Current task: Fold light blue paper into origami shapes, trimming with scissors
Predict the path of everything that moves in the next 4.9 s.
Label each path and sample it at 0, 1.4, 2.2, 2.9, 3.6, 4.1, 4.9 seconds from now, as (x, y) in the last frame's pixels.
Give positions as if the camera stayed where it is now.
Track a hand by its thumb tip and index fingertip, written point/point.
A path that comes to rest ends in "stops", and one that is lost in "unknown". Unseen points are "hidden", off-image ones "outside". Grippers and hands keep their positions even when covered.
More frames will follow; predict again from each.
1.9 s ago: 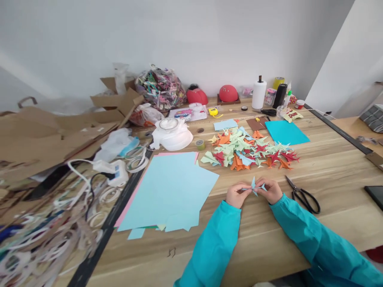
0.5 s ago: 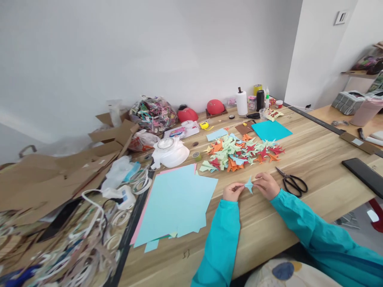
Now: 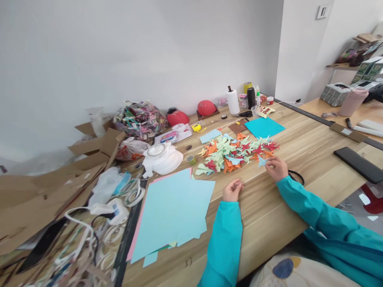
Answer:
light blue origami star: (262, 162) (267, 148) stops
light blue square paper sheet: (199, 195) (199, 195) (201, 190) (192, 194) (181, 192) (192, 198) (185, 195)
left hand: (242, 183)/(240, 180) (243, 183)/(241, 180) (222, 194)/(218, 190) (202, 203)/(203, 205) (185, 212)/(187, 210) (192, 211)/(192, 209) (180, 210)/(181, 210)
right hand: (267, 165)/(266, 166) (275, 145)/(276, 150) (254, 180)/(263, 183) stops

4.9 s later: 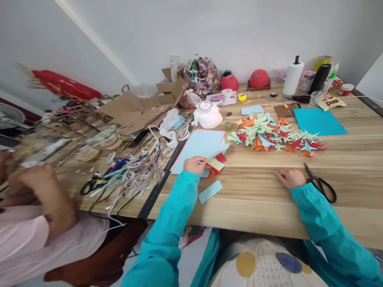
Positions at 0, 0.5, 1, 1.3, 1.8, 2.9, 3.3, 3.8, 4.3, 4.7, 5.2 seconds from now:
light blue square paper sheet: (213, 151) (195, 156) (263, 182) (262, 183) (266, 179) (260, 167) (260, 167) (262, 171) (262, 172) (266, 184) (267, 178)
left hand: (206, 160)/(207, 160) (201, 155)/(201, 153) (250, 192)/(253, 195) (245, 185)/(248, 188) (251, 186)/(253, 184) (254, 185)/(255, 187) (253, 185)/(255, 186) (252, 184)/(254, 182) (247, 183)/(248, 184) (246, 187)/(249, 187) (249, 187)/(249, 188)
right hand: (276, 172)/(282, 179) (276, 172)/(282, 178) (280, 177)/(279, 167) (281, 188)/(279, 187) (280, 190)/(277, 184) (281, 184)/(274, 177) (279, 184)/(274, 177) (278, 183)/(275, 175) (276, 186)/(276, 183) (283, 194)/(281, 191) (285, 189)/(287, 191)

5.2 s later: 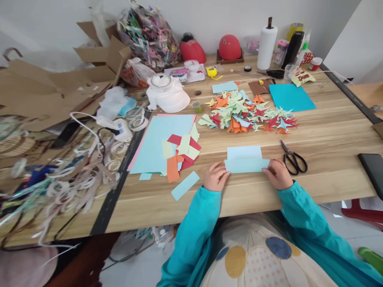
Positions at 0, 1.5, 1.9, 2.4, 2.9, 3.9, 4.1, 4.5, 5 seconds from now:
left hand: (229, 172)/(230, 173) (245, 171)/(246, 156) stops
right hand: (264, 169)/(266, 170) (259, 161)/(258, 157) (258, 159)/(258, 156) (259, 161)/(258, 157) (258, 159)/(257, 157) (257, 159)/(257, 152) stops

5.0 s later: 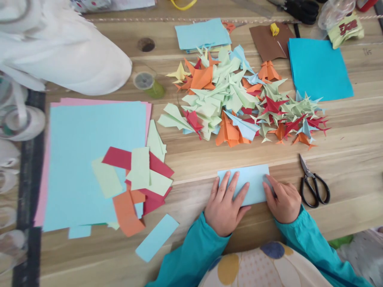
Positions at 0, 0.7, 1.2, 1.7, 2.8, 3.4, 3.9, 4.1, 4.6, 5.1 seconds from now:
right hand: (265, 186)/(267, 176) (265, 185)/(267, 175) (265, 186)/(267, 175) (267, 186)/(269, 174) (267, 187)/(268, 175) (262, 193)/(264, 178) (258, 194)/(260, 178) (259, 194)/(260, 178) (257, 195)/(260, 177) (255, 198)/(262, 177)

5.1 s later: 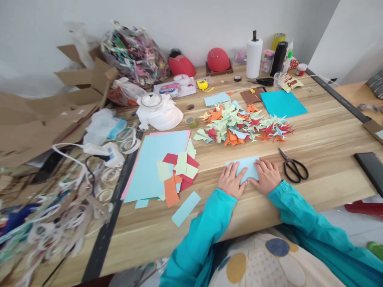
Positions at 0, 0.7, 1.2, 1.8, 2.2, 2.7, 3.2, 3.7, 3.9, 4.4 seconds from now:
left hand: (246, 182)/(247, 168) (249, 181)/(246, 167) (236, 188)/(242, 168) (242, 176)/(241, 170) (242, 181)/(241, 169) (251, 192)/(253, 183) (251, 193)/(253, 184) (250, 194)/(253, 183) stops
right hand: (250, 178)/(254, 164) (251, 180)/(255, 165) (257, 180)/(254, 164) (253, 171)/(254, 164) (251, 176)/(255, 162) (255, 178)/(254, 163) (254, 188)/(252, 183) (262, 174)/(262, 168) (261, 171)/(262, 166) (260, 170)/(261, 163)

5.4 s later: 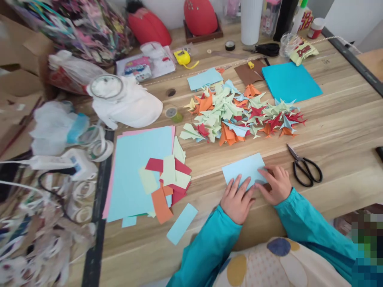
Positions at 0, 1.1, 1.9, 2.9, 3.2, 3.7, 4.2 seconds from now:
light blue square paper sheet: (245, 173) (249, 186) (254, 202) (249, 201) (248, 202) (251, 201) (260, 177)
left hand: (253, 200)/(256, 187) (251, 202)/(249, 198) (250, 211)/(251, 205) (237, 214)/(240, 210) (250, 215)/(249, 207) (235, 219)/(237, 212) (199, 207)/(203, 198)
right hand: (258, 185)/(258, 172) (258, 197)/(256, 197) (263, 200)/(255, 201) (264, 200)/(259, 195) (256, 205)/(250, 206) (272, 198)/(265, 199) (283, 180)/(278, 176)

